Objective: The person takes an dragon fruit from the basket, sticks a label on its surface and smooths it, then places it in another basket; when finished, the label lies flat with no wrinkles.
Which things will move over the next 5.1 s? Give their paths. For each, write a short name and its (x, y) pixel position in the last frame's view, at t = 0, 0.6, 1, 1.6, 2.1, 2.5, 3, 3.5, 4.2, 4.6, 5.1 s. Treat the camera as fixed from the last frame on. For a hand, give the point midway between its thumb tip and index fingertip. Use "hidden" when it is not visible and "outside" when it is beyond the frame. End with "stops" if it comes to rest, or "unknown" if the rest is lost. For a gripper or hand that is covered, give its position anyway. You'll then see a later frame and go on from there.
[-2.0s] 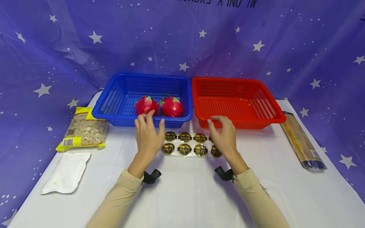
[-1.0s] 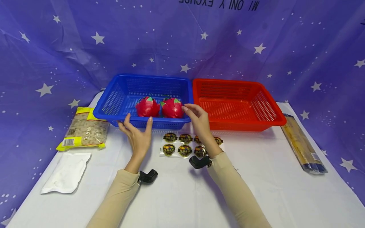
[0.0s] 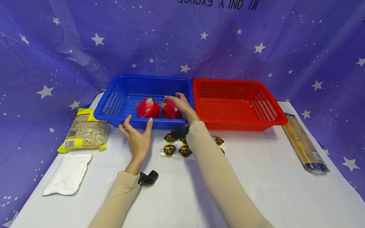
red dragon fruit with green tips: (171, 110) (170, 108) (169, 108) (168, 108) (168, 108) (168, 103) (168, 100) (169, 99) (183, 145) (189, 172) (186, 193)
right hand: (169, 94) (168, 103) (168, 104) (167, 105) (167, 103) (169, 96) (170, 93) (173, 94) (186, 141) (190, 168) (187, 186)

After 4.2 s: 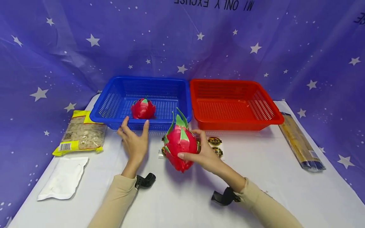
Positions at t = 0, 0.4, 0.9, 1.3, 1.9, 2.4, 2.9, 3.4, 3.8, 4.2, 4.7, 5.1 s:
red dragon fruit with green tips: (181, 146) (187, 173) (185, 194) (183, 188) stops
left hand: (135, 119) (136, 119) (136, 120) (136, 120) (135, 120) (136, 119) (157, 130) (159, 138) (160, 140) stops
right hand: (184, 141) (188, 169) (185, 187) (183, 182) (182, 184) (201, 163) (213, 152) (210, 149) (207, 151) (207, 151) (204, 148) (202, 146)

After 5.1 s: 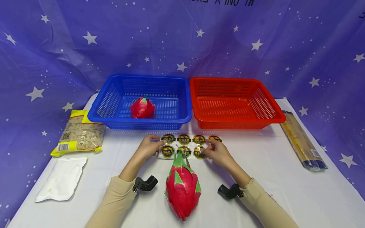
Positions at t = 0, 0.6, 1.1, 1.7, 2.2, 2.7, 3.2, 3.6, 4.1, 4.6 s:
round black and gold label: (199, 152) (199, 153) (199, 153) (200, 152) (201, 153) (200, 156) (200, 160) (201, 164) stops
left hand: (161, 141) (162, 143) (161, 143) (161, 143) (161, 143) (158, 136) (160, 160) (163, 183) (172, 180) (175, 180)
right hand: (202, 146) (201, 150) (201, 150) (203, 148) (204, 149) (202, 153) (204, 157) (203, 161) stops

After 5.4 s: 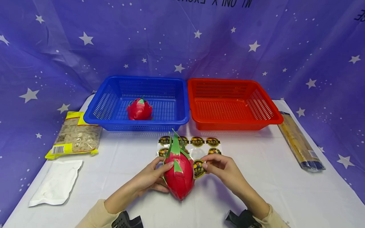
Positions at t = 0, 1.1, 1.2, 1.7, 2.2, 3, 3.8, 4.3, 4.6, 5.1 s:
red dragon fruit with green tips: (179, 172) (180, 165) stops
round black and gold label: (198, 169) (183, 180) stops
right hand: (202, 165) (186, 177) (186, 176) (188, 171) (191, 163) (188, 162) (187, 163) (185, 165) (184, 165) (182, 168)

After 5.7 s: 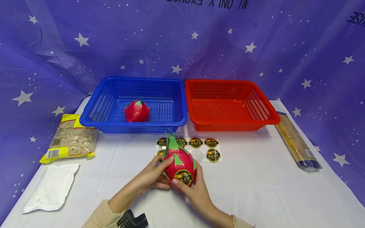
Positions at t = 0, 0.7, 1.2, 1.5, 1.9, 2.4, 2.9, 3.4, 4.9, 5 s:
red dragon fruit with green tips: (180, 166) (180, 170) (181, 175) (185, 174) (207, 159) (224, 142) (224, 114) (214, 100) (205, 112) (205, 112)
round black and gold label: (183, 179) (182, 183) (181, 189) (185, 190) (207, 175) (222, 155) (224, 123) (214, 104) (204, 114) (204, 114)
left hand: (170, 160) (172, 161) (173, 164) (177, 161) (188, 137) (197, 119) (198, 115) stops
right hand: (181, 169) (188, 159) (188, 163) (193, 163) (218, 152) (235, 136) (232, 109) (220, 94) (207, 108) (207, 108)

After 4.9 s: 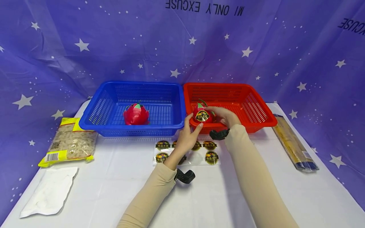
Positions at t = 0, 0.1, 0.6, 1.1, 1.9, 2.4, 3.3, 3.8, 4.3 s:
left hand: (196, 119) (196, 118) (197, 118) (197, 118) (167, 124) (114, 123) stops
right hand: (205, 110) (205, 111) (205, 112) (205, 108) (192, 106) (181, 113) (143, 97) (142, 98) (143, 105)

